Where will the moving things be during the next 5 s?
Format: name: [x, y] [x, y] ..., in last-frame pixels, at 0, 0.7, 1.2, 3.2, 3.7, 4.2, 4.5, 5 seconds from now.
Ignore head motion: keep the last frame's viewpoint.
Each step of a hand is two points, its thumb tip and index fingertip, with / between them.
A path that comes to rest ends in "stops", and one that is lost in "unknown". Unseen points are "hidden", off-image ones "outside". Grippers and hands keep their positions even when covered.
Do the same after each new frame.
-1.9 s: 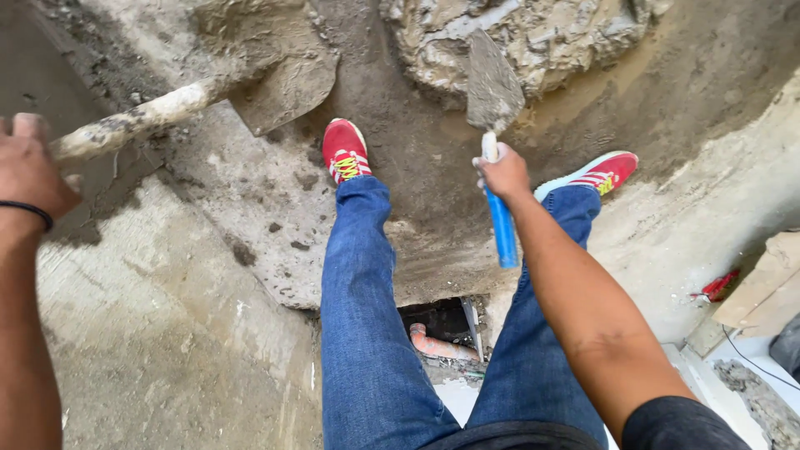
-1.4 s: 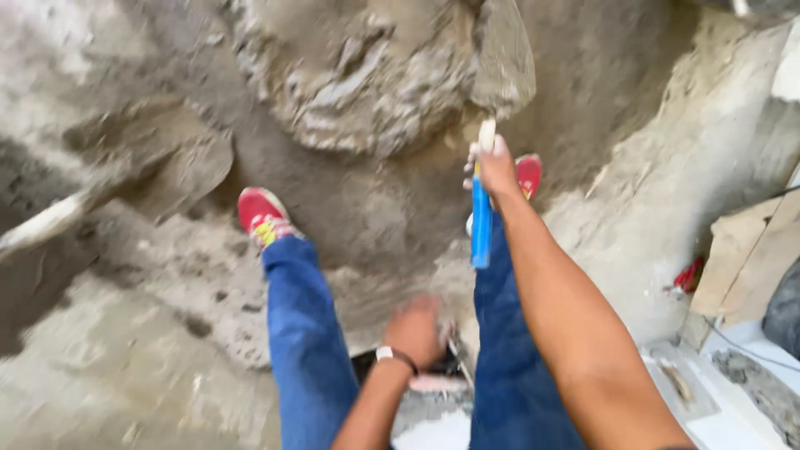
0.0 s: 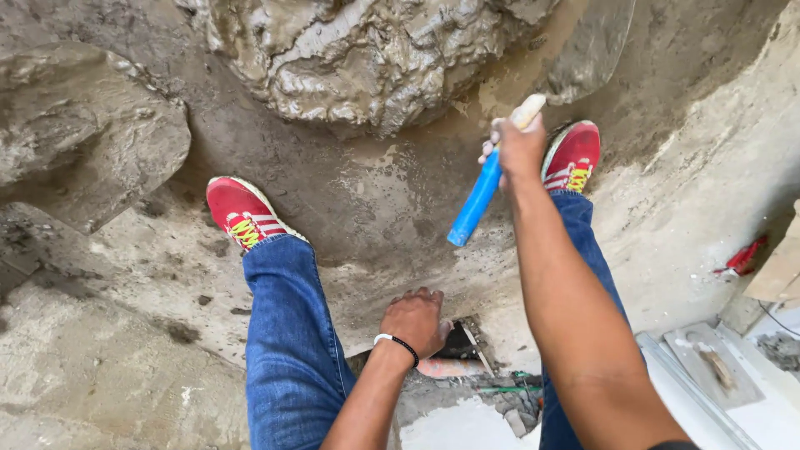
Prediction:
trowel with blue handle: [530, 110] [476, 72] [488, 60] [554, 85] [508, 78] [571, 43] [500, 149] [397, 113]
left hand: [445, 327]/[433, 300] [454, 323]/[443, 301] [449, 321]/[438, 298] [456, 314]/[452, 299] [458, 307]/[456, 295] [457, 301]/[456, 292] [452, 310]/[451, 299] [455, 312]/[454, 300]
right hand: [493, 117]/[509, 110] [444, 74]/[451, 76] [460, 80]/[478, 66] [556, 91]/[574, 87] [528, 85]/[538, 85] [641, 59]/[654, 54] [513, 154]/[517, 145] [399, 125]/[415, 104]

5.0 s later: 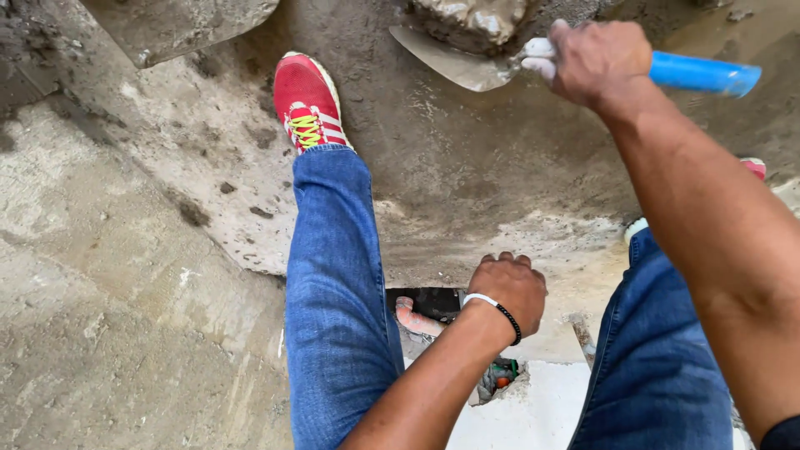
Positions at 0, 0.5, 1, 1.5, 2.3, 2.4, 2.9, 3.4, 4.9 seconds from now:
trowel with blue handle: [540, 53] [592, 40] [650, 75] [452, 32] [608, 23] [519, 57] [494, 40] [593, 16] outside
right hand: [537, 67]/[565, 48] [577, 58]/[620, 40] [649, 88]/[659, 80] [448, 46]/[474, 38] [597, 36]/[599, 35] [516, 68]/[531, 58] [492, 53]/[505, 47] [582, 30]/[582, 27] outside

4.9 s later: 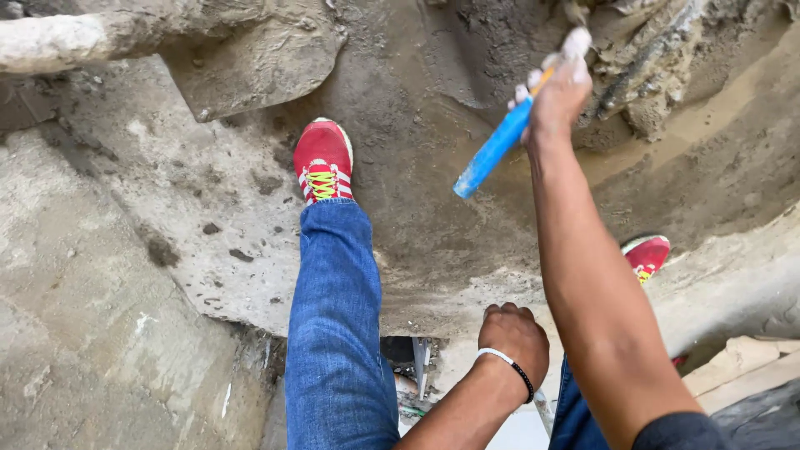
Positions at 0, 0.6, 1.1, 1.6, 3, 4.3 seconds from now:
trowel with blue handle: [574, 48] [448, 88] [515, 95] outside hidden outside
left hand: [525, 349]/[520, 335] [518, 362]/[510, 344] [518, 340]/[510, 327] [480, 323]/[479, 303] outside outside
right hand: [573, 38]/[546, 66] [450, 95]/[454, 91] [514, 97]/[508, 112] outside outside outside

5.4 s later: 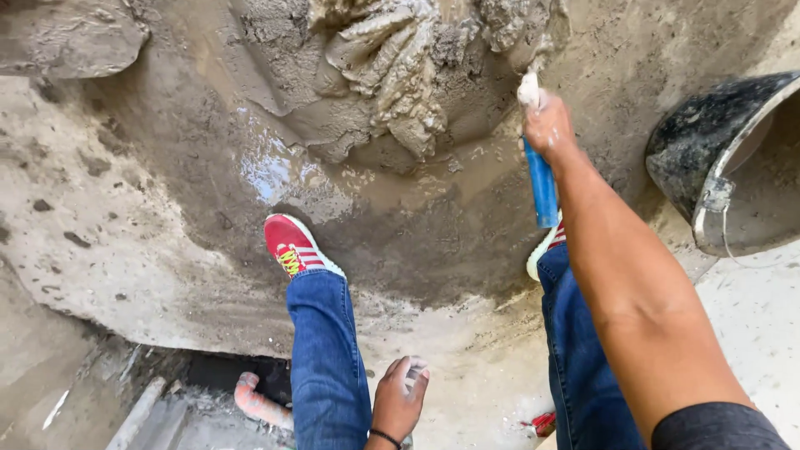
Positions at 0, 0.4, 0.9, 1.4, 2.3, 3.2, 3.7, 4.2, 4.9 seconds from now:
trowel with blue handle: [530, 93] [455, 94] [517, 170] [492, 164] [475, 175] [458, 137] [442, 167] [425, 194] [428, 229]
left hand: [426, 369]/[421, 363] [443, 368]/[439, 360] [430, 360]/[424, 352] [419, 354]/[415, 345] [408, 361]/[403, 351] [352, 345]/[350, 336] [393, 356]/[389, 349] [364, 349]/[362, 339] [371, 337]/[368, 329]
right hand: [527, 102]/[522, 107] [447, 118]/[460, 105] [492, 177]/[498, 186] [471, 177]/[476, 176] [465, 189]/[463, 184] [441, 151]/[448, 152] [424, 186]/[455, 167] [407, 216]/[435, 194] [407, 234]/[412, 235]

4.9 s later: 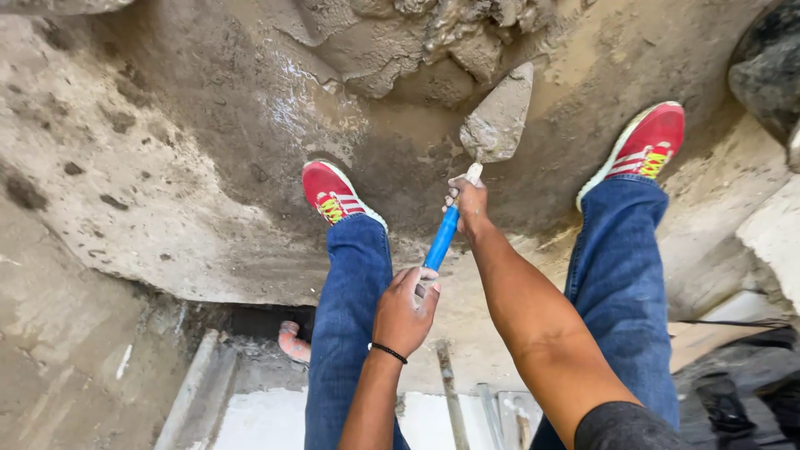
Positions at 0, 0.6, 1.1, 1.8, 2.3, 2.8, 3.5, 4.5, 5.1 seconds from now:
trowel with blue handle: [474, 172] [489, 71] [523, 33] outside outside outside outside outside outside
left hand: [437, 285]/[432, 277] [428, 281]/[424, 273] [441, 299]/[435, 289] [541, 255]/[530, 252] [557, 252]/[548, 251] [531, 237]/[523, 234] [509, 242]/[500, 240] [459, 258]/[452, 250] [777, 128]/[710, 127]
right hand: [452, 179]/[457, 180] [467, 88]/[476, 81] [509, 66]/[544, 20] outside outside outside outside outside outside

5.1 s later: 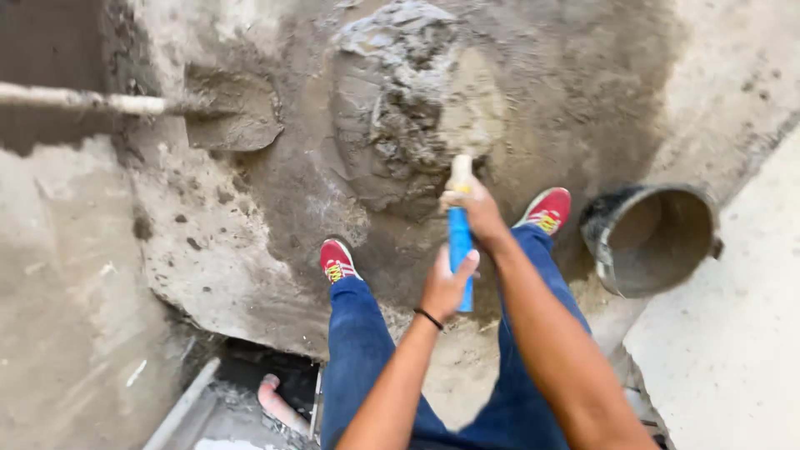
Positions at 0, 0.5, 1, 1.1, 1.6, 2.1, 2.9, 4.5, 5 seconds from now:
trowel with blue handle: [461, 175] [417, 204] [411, 251] [426, 218] [425, 108] outside [435, 128] outside [411, 39]
left hand: [471, 260]/[463, 258] [422, 266]/[401, 265] [439, 267]/[441, 276] [453, 253]/[453, 261] [497, 127]/[508, 145] outside [515, 119]/[503, 151] unknown
right hand: [448, 198]/[448, 193] [728, 329]/[705, 322] outside outside outside unknown

